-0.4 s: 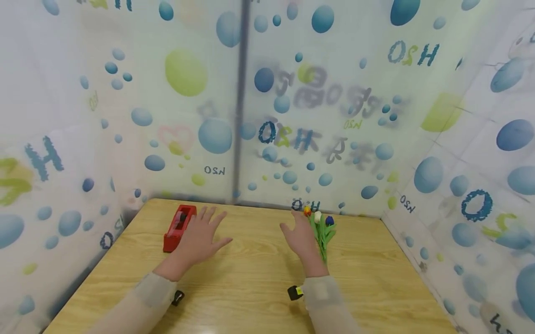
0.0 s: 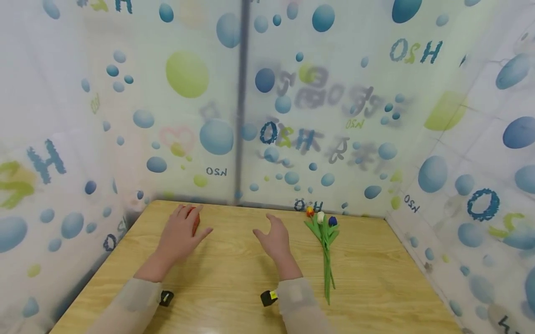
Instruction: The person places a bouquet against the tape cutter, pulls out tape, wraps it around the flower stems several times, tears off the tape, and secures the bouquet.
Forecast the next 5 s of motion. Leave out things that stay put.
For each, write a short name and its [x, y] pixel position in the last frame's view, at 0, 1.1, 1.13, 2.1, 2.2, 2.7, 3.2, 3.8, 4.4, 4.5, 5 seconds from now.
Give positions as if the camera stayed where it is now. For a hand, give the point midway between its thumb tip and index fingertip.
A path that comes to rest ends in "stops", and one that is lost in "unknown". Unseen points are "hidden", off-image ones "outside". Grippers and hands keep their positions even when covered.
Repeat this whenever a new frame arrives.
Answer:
red tape dispenser: [195, 224] [195, 224] [195, 224] [185, 225] [184, 225] [186, 224] [189, 226] [198, 227] [207, 227] [209, 227] [218, 226]
left hand: [201, 217] [161, 222] [161, 223] [171, 235] [170, 235] [170, 236] [173, 237] [181, 239] [191, 238] [192, 238] [201, 237]
right hand: [257, 222] [189, 239] [188, 239] [179, 242] [178, 241] [179, 239] [182, 240] [189, 240] [199, 240] [201, 240] [209, 239]

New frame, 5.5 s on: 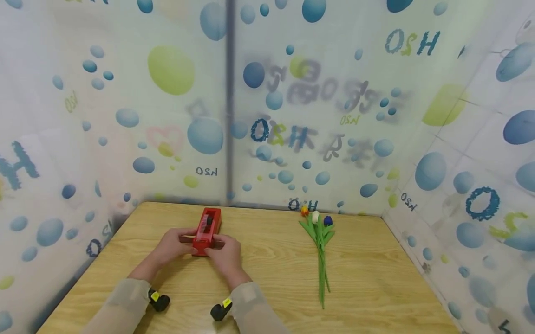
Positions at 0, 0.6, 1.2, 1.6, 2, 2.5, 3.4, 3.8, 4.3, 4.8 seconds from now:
red tape dispenser: [206, 231] [211, 231] [216, 231] [222, 231] [225, 230] [228, 229] [238, 230] [244, 229] [249, 228] [254, 228]
left hand: [194, 240] [199, 240] [205, 239] [210, 238] [215, 237] [218, 237] [230, 236] [236, 235] [241, 235] [247, 235]
right hand: [203, 242] [208, 241] [213, 241] [219, 240] [223, 240] [228, 239] [239, 239] [245, 238] [251, 238] [255, 237]

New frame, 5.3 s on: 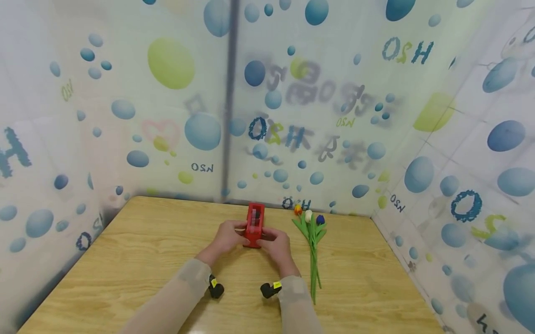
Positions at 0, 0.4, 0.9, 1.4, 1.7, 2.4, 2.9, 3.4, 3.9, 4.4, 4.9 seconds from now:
left hand: [245, 232] [247, 231] [251, 231] [253, 229] [253, 230] [256, 231] [255, 221] [275, 236] [295, 255] [309, 252] [314, 254]
right hand: [254, 234] [256, 234] [259, 233] [261, 232] [261, 232] [264, 230] [290, 228] [316, 242] [313, 263] [315, 270] [325, 278]

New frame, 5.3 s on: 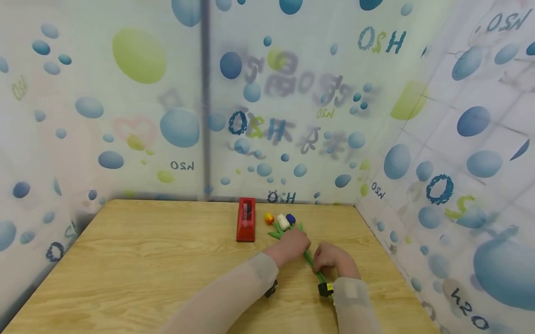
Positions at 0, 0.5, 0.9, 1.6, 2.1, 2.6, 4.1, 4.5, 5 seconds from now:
tulip bouquet: [298, 242] [294, 241] [292, 235] [272, 235] [246, 247] [217, 252] [201, 249] [200, 246] [207, 247]
left hand: [298, 250] [302, 252] [303, 248] [288, 247] [264, 253] [243, 255] [230, 252] [229, 247] [234, 251]
right hand: [313, 270] [312, 270] [312, 267] [296, 259] [279, 263] [259, 262] [248, 258] [258, 254] [251, 253]

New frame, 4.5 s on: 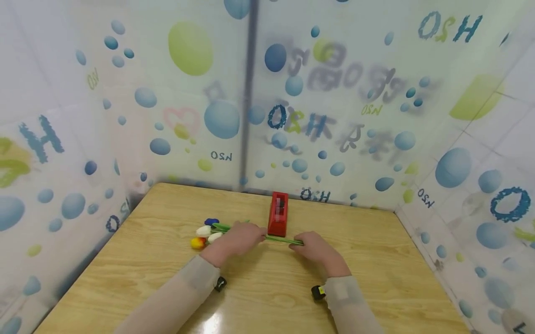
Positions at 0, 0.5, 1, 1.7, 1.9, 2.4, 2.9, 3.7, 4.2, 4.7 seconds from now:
tulip bouquet: [235, 236] [241, 237] [239, 237] [240, 243] [241, 242] [244, 244] [249, 246] stops
left hand: [261, 240] [266, 244] [263, 244] [261, 253] [261, 250] [254, 244] [265, 212] [268, 212] stops
right hand: [288, 250] [282, 248] [280, 246] [287, 257] [286, 257] [286, 253] [291, 226] [276, 218] stops

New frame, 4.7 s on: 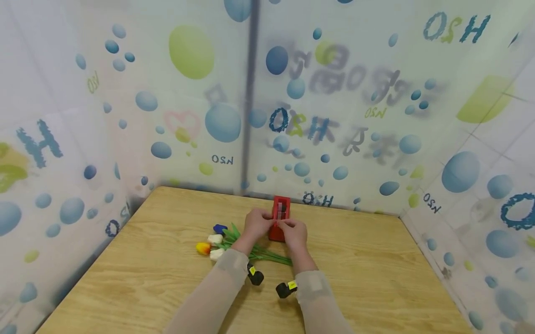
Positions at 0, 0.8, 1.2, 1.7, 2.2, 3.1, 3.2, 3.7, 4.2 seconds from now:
right hand: [274, 222] [278, 218] [279, 217] [275, 221] [277, 222] [277, 231] [277, 233] [275, 236] [271, 249]

